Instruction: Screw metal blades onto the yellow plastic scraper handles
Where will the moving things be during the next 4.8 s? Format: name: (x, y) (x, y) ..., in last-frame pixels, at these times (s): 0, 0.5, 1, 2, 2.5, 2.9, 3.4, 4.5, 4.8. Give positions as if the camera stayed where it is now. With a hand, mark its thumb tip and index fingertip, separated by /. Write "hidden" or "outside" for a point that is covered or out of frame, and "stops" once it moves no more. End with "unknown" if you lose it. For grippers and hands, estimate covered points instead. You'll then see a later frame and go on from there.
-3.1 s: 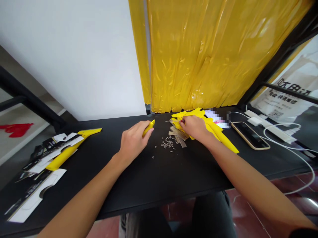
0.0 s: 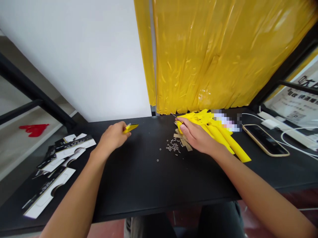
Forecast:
yellow plastic scraper: (126, 130) (139, 146) (141, 149) (141, 153) (141, 155) (140, 152) (146, 154) (145, 156) (148, 158)
small screwdriver: (179, 120) (172, 133) (170, 133) (168, 136) (167, 138) (168, 138) (175, 135) (173, 138) (173, 138)
metal scraper blade: hidden (149, 121) (151, 122) (155, 126) (157, 128) (148, 124) (153, 127) (155, 131) (157, 132)
left hand: (131, 133)/(127, 131) (154, 130)/(148, 139) (157, 131)/(150, 141) unknown
right hand: (181, 127)/(176, 121) (174, 136)/(170, 135) (173, 135)/(170, 139) (169, 137)/(170, 144) (172, 143)/(163, 140) (172, 140)/(166, 133) (180, 130)/(176, 125) (175, 136)/(171, 128) (175, 137)/(171, 128)

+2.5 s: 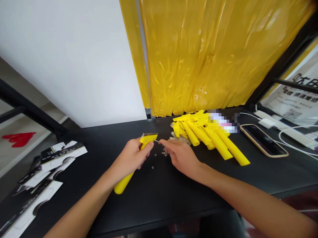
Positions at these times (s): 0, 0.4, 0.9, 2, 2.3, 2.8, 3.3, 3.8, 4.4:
yellow plastic scraper: (133, 165) (131, 162) (138, 163) (137, 165) (140, 167) (146, 172) (144, 170) (144, 169) (145, 172)
small screwdriver: (161, 143) (162, 144) (169, 141) (167, 145) (167, 144) (173, 146) (171, 143) (172, 143) (177, 141)
metal scraper blade: (150, 134) (140, 130) (146, 133) (148, 137) (150, 137) (154, 140) (152, 138) (153, 138) (155, 138)
left hand: (154, 144)/(149, 154) (149, 138)/(147, 147) (154, 139)/(152, 150) (154, 136)/(156, 150) (156, 137)/(158, 147) (159, 141)/(164, 151) (157, 138)/(164, 154) (158, 140)/(164, 154) (157, 145)/(165, 148)
right hand: (167, 149)/(157, 146) (167, 146)/(160, 139) (174, 136)/(170, 130) (169, 142)/(164, 133) (169, 144)/(164, 134) (177, 141)/(169, 136) (177, 141)/(167, 130) (176, 142)/(168, 130) (181, 137)/(174, 127)

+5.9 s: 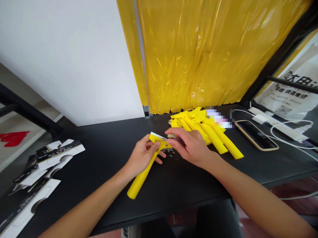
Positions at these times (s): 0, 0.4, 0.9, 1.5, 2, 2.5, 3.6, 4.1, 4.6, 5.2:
right hand: (170, 140)/(166, 133) (171, 143)/(162, 135) (174, 141)/(165, 130) (168, 140)/(165, 133) (170, 139)/(164, 129) (170, 139)/(163, 120) (171, 139)/(163, 127) stops

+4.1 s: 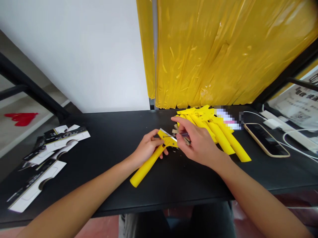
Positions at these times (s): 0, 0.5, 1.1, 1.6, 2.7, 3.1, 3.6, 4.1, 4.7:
yellow plastic scraper: (152, 158) (152, 158) (152, 158) (147, 152) (148, 144) stops
small screwdriver: (175, 136) (175, 136) (175, 136) (172, 132) (168, 131) (168, 132) (168, 133) (168, 134) (167, 131)
metal scraper blade: (168, 134) (169, 134) (168, 134) (162, 125) (172, 140) (172, 140) (172, 142) stops
left hand: (167, 141)/(167, 137) (167, 140)/(166, 137) (167, 140)/(167, 139) (161, 132)/(157, 130) (160, 146)/(166, 148) (160, 144)/(164, 145) (160, 144)/(163, 145) (162, 146)/(164, 147) (163, 146)/(164, 148)
right hand: (178, 135)/(172, 120) (178, 134)/(173, 123) (177, 136)/(171, 122) (178, 134)/(172, 127) (169, 157)/(167, 126) (170, 153)/(167, 127) (170, 157)/(167, 130) (171, 160)/(168, 133) (169, 160)/(168, 133)

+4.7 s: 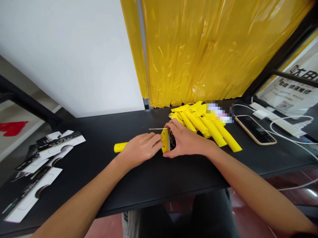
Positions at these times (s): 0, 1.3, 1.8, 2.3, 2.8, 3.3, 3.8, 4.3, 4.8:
yellow plastic scraper: (144, 143) (153, 135) (120, 118) (104, 144) (101, 147) (99, 148) (103, 152) (102, 156) (162, 123)
small screwdriver: (162, 129) (170, 119) (169, 115) (172, 116) (174, 116) (152, 132) (130, 148) stops
metal scraper blade: (169, 140) (163, 134) (126, 114) (120, 133) stops
yellow plastic clamp plate: hidden hidden hidden hidden (114, 129) (115, 132) (113, 134) (104, 124) (128, 135)
brown paper blade sleeve: hidden (166, 144) (179, 135) (178, 133) (179, 132) hidden hidden hidden hidden
left hand: (159, 144)/(160, 146) (154, 139)/(164, 134) (121, 122)/(122, 117) (118, 128)/(118, 125) (119, 131)/(117, 127) (116, 133)/(116, 131) (114, 135)/(114, 134) (106, 125)/(103, 127) (134, 128)/(135, 127)
right hand: (165, 157)/(163, 131) (163, 127)/(168, 135) (170, 119)/(167, 126) (172, 119)/(169, 124) (177, 117)/(171, 118) (158, 129)/(156, 130) (102, 155)/(118, 149) (84, 168)/(95, 159) (162, 128)/(168, 128)

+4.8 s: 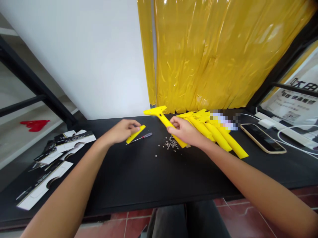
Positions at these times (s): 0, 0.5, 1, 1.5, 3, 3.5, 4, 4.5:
yellow plastic scraper: (167, 124) (161, 130) (130, 125) (115, 122) (145, 151) (145, 151) (143, 153) (129, 136)
metal scraper blade: (129, 131) (129, 131) (127, 130) (126, 129) (167, 134) (166, 134) (165, 136) (141, 114)
yellow plastic clamp plate: (136, 134) (144, 146) stops
left hand: (141, 128)/(142, 128) (160, 127)/(163, 128) (135, 117)/(138, 115) (123, 107)/(125, 112) (165, 139)/(165, 144) (165, 138)/(160, 146) (165, 139)/(160, 148) (142, 115)/(139, 122)
right hand: (168, 128)/(173, 129) (156, 138)/(162, 132) (159, 139)/(158, 141) (127, 133)/(130, 131) (167, 135)/(171, 139) (166, 136)/(172, 141) (165, 138)/(171, 142) (156, 151)/(149, 142)

